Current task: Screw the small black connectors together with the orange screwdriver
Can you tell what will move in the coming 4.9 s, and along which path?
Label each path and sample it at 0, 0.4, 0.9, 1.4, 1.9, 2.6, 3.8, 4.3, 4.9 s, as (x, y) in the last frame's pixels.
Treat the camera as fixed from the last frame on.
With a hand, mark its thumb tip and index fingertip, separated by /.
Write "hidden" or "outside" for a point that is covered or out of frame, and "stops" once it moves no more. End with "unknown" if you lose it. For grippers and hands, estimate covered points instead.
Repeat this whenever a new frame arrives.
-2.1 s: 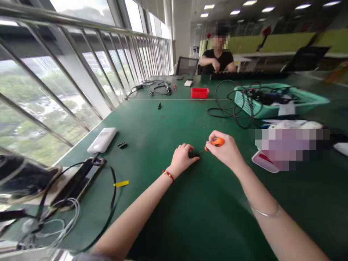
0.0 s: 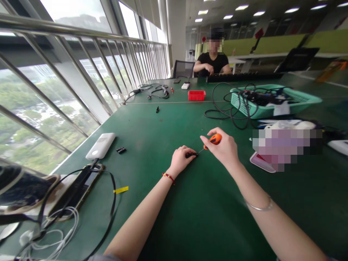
orange screwdriver: (210, 143) (208, 143) (209, 145) (211, 144) (211, 143) (209, 143) (206, 145) (202, 141) (202, 142)
right hand: (203, 138)/(209, 138) (202, 141)/(208, 136) (203, 140)/(209, 138) (205, 139)/(209, 138) (206, 138)/(209, 142) (205, 144)/(207, 136) (202, 145)/(205, 145) (199, 139)/(203, 140) (192, 136)/(199, 137)

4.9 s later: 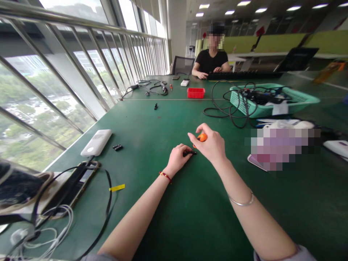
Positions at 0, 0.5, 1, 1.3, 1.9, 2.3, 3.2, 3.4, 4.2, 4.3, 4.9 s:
orange screwdriver: (200, 140) (199, 138) (199, 140) (198, 137) (200, 140) (197, 138) (200, 140) (200, 141) (215, 136) (215, 139) (214, 139)
right hand: (190, 134)/(197, 136) (190, 132)/(198, 137) (188, 134)/(196, 137) (192, 138)/(195, 132) (190, 135)/(196, 135) (191, 137)/(196, 131) (193, 137)/(195, 136) (192, 137)/(195, 132) (218, 133)/(218, 134) (219, 135)/(220, 136) (218, 137)/(219, 139)

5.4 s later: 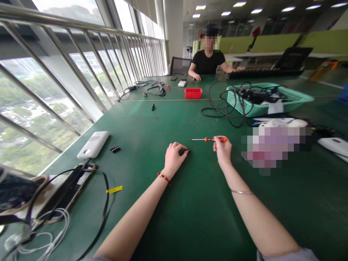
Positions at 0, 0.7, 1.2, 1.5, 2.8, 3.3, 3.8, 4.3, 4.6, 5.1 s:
small black connector: (184, 151) (186, 152) (187, 152) (187, 152) (187, 153) (187, 152) (187, 152) (160, 151) (129, 155) (123, 156)
left hand: (187, 151)/(187, 151) (189, 152)/(188, 152) (189, 156)/(188, 156) (189, 157)/(189, 156) (186, 158)/(189, 158) (186, 157)/(187, 156) (187, 155)/(187, 156) (160, 153)/(160, 154) (129, 157)/(127, 159) (124, 157)/(121, 158)

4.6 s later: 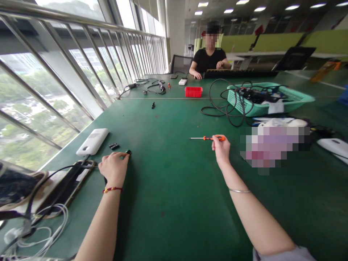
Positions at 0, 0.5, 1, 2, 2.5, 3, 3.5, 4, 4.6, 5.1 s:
orange screwdriver: (210, 138) (209, 138) (210, 138) (210, 138) (210, 138) (211, 137) (202, 141) stops
small black connector: (128, 152) (122, 153) (121, 152) (119, 151) (121, 152) (182, 154) stops
left hand: (128, 155)/(126, 156) (123, 155)/(120, 155) (121, 152)/(119, 154) (120, 151)/(118, 151) (122, 153)/(119, 153) (185, 156)/(186, 151) stops
right hand: (213, 137)/(215, 138) (213, 136)/(215, 138) (213, 137)/(215, 138) (213, 136)/(215, 138) (213, 136)/(215, 138) (215, 135)/(217, 136) (199, 136)/(204, 139) (200, 137)/(204, 140) (199, 142)/(202, 136) (196, 137)/(202, 139)

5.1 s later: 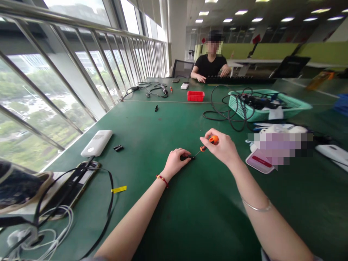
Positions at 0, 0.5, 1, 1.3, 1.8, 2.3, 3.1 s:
orange screwdriver: (207, 145) (205, 148) (205, 148) (205, 145) (206, 141) (205, 136) (203, 136)
small black connector: (187, 157) (187, 158) (187, 158) (187, 158) (189, 154) (189, 150) (188, 150)
left hand: (190, 159)/(191, 157) (190, 159)/(191, 158) (189, 160)/(190, 157) (189, 159)/(190, 157) (189, 155)/(190, 154) stops
right hand: (202, 140)/(207, 142) (198, 140)/(204, 145) (199, 140)/(205, 144) (200, 143)/(204, 138) (202, 136)/(205, 136) (201, 131)/(205, 134) (200, 133)/(204, 133)

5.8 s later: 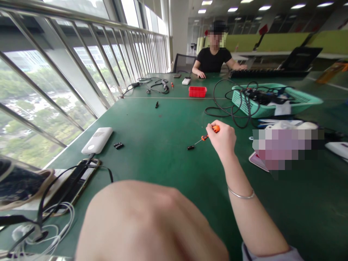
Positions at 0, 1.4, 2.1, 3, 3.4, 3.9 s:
left hand: outside/(191, 246) (189, 148)/(189, 147) stops
right hand: (210, 126)/(209, 131) (203, 129)/(205, 131) (198, 127)/(203, 131) (199, 123)/(202, 129) (201, 122)/(208, 129) (201, 124)/(204, 126)

